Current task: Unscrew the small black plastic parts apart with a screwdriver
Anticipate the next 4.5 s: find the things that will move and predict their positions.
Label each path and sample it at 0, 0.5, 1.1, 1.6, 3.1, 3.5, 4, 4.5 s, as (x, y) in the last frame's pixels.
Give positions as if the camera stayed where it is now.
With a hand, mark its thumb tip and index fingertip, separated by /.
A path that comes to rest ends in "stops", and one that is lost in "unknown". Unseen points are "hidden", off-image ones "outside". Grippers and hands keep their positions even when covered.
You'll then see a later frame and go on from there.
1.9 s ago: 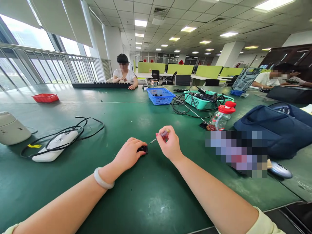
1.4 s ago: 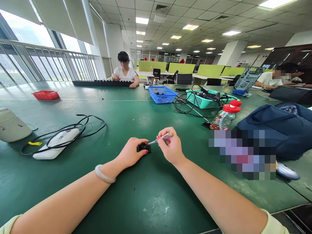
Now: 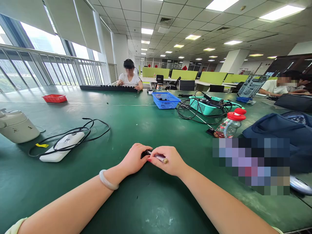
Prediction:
small silver screwdriver: (157, 157) (162, 156) (162, 159) (155, 171) (147, 180) stops
right hand: (148, 159)/(152, 161) (155, 153)/(160, 162) (153, 157)/(158, 165) (141, 172)/(152, 173) (136, 174)/(146, 177) (138, 173)/(147, 177) (138, 172)/(146, 175) (131, 181)/(145, 173)

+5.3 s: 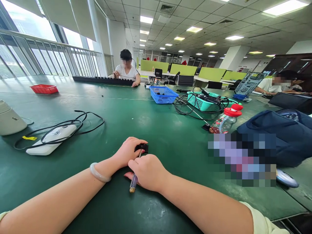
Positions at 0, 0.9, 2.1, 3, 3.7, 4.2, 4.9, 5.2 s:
small silver screwdriver: (136, 174) (143, 165) (160, 144) hidden (155, 141) (153, 140) stops
black plastic insert with metal terminals: hidden hidden (144, 141) (153, 143) stops
right hand: (124, 176)/(135, 170) (134, 158)/(140, 163) (154, 135)/(158, 147) unknown

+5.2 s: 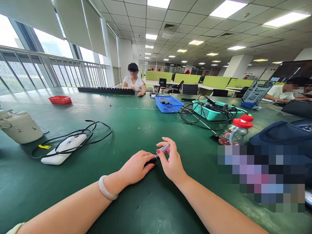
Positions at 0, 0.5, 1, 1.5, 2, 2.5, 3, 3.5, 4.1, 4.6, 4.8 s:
small silver screwdriver: (162, 151) (160, 153) (165, 153) (174, 145) (172, 146) (165, 150) (171, 150) (167, 150) (167, 152) (165, 154) (165, 154)
black plastic insert with metal terminals: (161, 155) (161, 155) (161, 155) (161, 155) (160, 156) (155, 161) (154, 163) (152, 163) stops
left hand: (154, 165)/(158, 160) (154, 163)/(158, 158) (149, 156)/(156, 150) (141, 152)/(146, 151) (144, 152)/(145, 152) (154, 167)/(156, 155) (153, 166)/(157, 161) (154, 167)/(158, 159) (154, 165)/(156, 161) (155, 167)/(155, 163) (155, 166)/(154, 164)
right hand: (160, 150)/(162, 139) (159, 153)/(157, 140) (166, 153)/(169, 144) (175, 144)/(179, 136) (173, 142)/(175, 135) (164, 148)/(166, 140) (174, 139)/(179, 137) (168, 140)/(174, 138) (169, 140)/(173, 139) (167, 141)/(169, 140) (166, 142)/(168, 140)

